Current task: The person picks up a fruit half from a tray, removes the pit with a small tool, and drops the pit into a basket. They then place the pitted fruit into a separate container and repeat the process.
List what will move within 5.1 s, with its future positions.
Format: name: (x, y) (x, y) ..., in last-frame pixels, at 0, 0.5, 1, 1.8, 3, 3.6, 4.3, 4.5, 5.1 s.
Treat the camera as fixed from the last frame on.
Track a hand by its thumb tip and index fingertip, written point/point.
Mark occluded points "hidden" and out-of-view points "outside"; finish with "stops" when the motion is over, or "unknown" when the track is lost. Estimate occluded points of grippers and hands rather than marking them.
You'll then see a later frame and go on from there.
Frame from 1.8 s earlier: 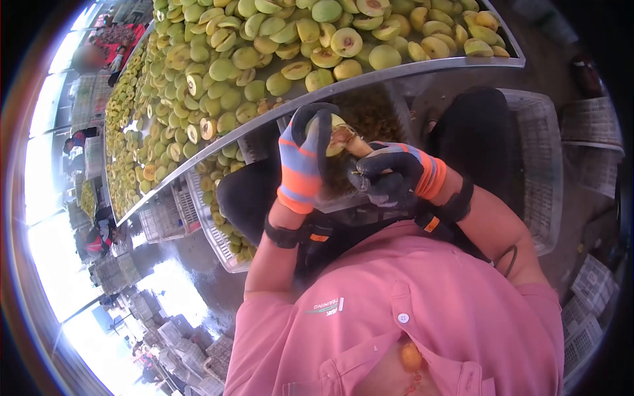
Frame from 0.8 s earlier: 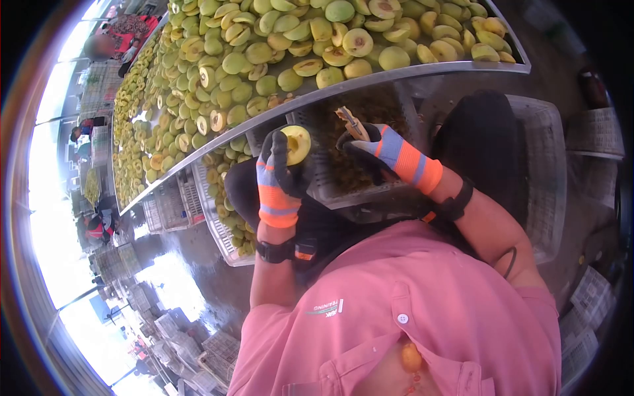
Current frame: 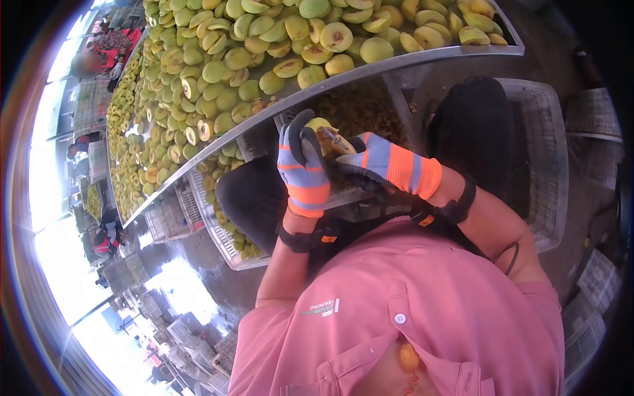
wooden-handled pitting tool: (340, 144) (351, 168) (349, 138) (377, 94) (379, 83) (371, 83) (349, 116) (348, 120) (349, 132)
green fruit half: (319, 133) (314, 133) (226, 164) hidden hidden hidden hidden hidden hidden
green fruit half: hidden hidden hidden (341, 35) (318, 64) (337, 95) (323, 106) (324, 108) (324, 121)
left hand: (307, 129)/(310, 115) (295, 122)/(313, 116) (219, 164)/(216, 150) (341, 34)/(322, 28) (315, 83)/(312, 43) (321, 105)/(319, 74) (320, 98)/(324, 88) (323, 100)/(326, 91) (334, 115)/(326, 99)
right hand: (335, 166)/(335, 168) (363, 180)/(371, 167) (352, 156)/(349, 144) (367, 109)/(366, 95) (365, 93)/(362, 92) (355, 95)/(347, 99) (340, 134)/(334, 133) (340, 141)/(333, 136) (337, 151)/(338, 149)

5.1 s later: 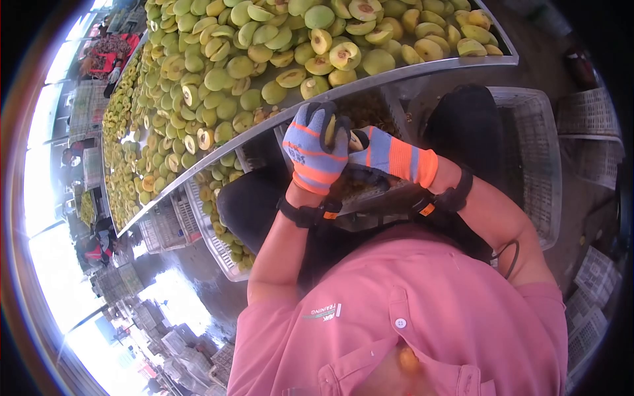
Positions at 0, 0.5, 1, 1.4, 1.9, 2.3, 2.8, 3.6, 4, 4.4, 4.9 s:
wooden-handled pitting tool: (354, 142) (353, 146) (352, 144) (358, 142) (367, 160) (351, 156) (347, 138) (343, 143) (352, 137) (348, 129) (352, 119)
green fruit half: (331, 131) (338, 141) (337, 126) (343, 121) (358, 142) (319, 150) hidden hidden hidden hidden hidden
green fruit half: hidden hidden hidden hidden hidden hidden hidden hidden (270, 82) (281, 100) (330, 112)
left hand: (340, 125)/(333, 109) (338, 116)/(342, 122) (342, 112)/(350, 114) (347, 117)/(348, 108) (353, 129)/(364, 126) (312, 143)/(314, 130) (200, 205)/(201, 202) (220, 82)/(205, 71) (275, 87)/(257, 70) (257, 91)/(279, 85) (328, 100)/(332, 92)
right hand: (342, 161)/(342, 158) (355, 165)/(355, 163) (352, 164)/(358, 171) (354, 159)/(363, 169) (373, 182)/(368, 191) (356, 178)/(348, 187) (339, 155)/(334, 157) (336, 161)/(332, 161) (345, 154)/(343, 160) (343, 147)/(336, 139) (345, 137)/(340, 131)

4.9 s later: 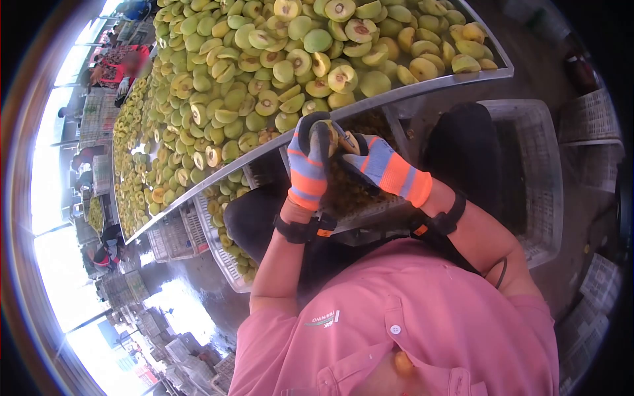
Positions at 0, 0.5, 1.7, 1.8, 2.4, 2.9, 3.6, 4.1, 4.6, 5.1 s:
wooden-handled pitting tool: (348, 142) (344, 141) (351, 151) (352, 151) (349, 155) (352, 162) (348, 160) (353, 168) (359, 183) (354, 192)
green fruit half: (326, 137) (322, 137) (326, 141) (326, 140) (328, 139) (333, 157) (336, 146) (336, 147) (344, 164) (342, 174)
left hand: (323, 126)/(327, 118) (310, 122)/(320, 120) (330, 137)/(324, 124) (331, 138)/(325, 125) (333, 133)/(338, 129) (340, 151)/(344, 140) (324, 131)/(337, 132) (342, 144)/(345, 132) (345, 160)/(356, 153) (336, 164)/(350, 159)
right hand: (342, 160)/(337, 153) (337, 158)/(333, 154) (342, 167)/(336, 159) (343, 169)/(339, 161) (350, 181)/(352, 185) (351, 181)/(359, 185) (346, 181)/(348, 179) (352, 187)/(359, 193) (365, 203)/(365, 210) (360, 212)/(362, 218)

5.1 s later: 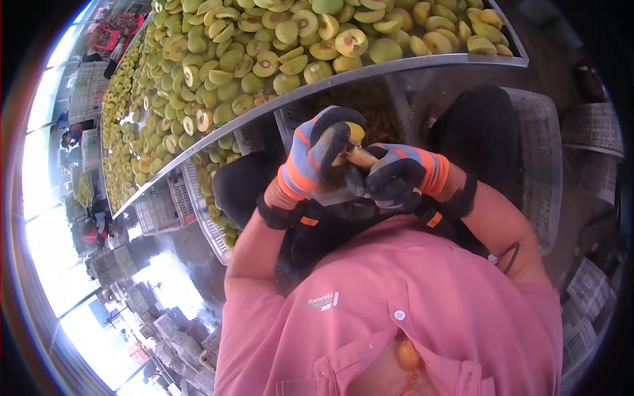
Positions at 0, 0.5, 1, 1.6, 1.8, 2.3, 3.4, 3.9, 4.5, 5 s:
wooden-handled pitting tool: (362, 157) (359, 158) (354, 158) (343, 141) (355, 112) (350, 98) (328, 144) (329, 126) (357, 92) (342, 106)
green fruit half: (350, 137) (343, 139) (343, 139) (307, 137) (257, 142) (187, 202) hidden hidden hidden hidden
green fruit half: (203, 120) (203, 120) (203, 120) (203, 120) (203, 120) (203, 120) (205, 121) (189, 116) (324, 102) (317, 103)
left hand: (345, 124)/(359, 122) (344, 131)/(352, 125) (338, 130)/(350, 127) (289, 122)/(311, 122) (240, 136)/(252, 124) (183, 206)/(186, 191) (197, 110)/(190, 110) (206, 109)/(192, 107) (326, 91)/(322, 76) (294, 86)/(307, 81)
right hand: (368, 180)/(369, 187) (357, 176)/(359, 187) (350, 179)/(348, 182) (350, 165)/(342, 174) (344, 125)/(339, 127) (343, 105)/(348, 113) (331, 160)/(328, 152) (326, 142)/(321, 134) (344, 99)/(338, 115) (337, 122)/(335, 110)

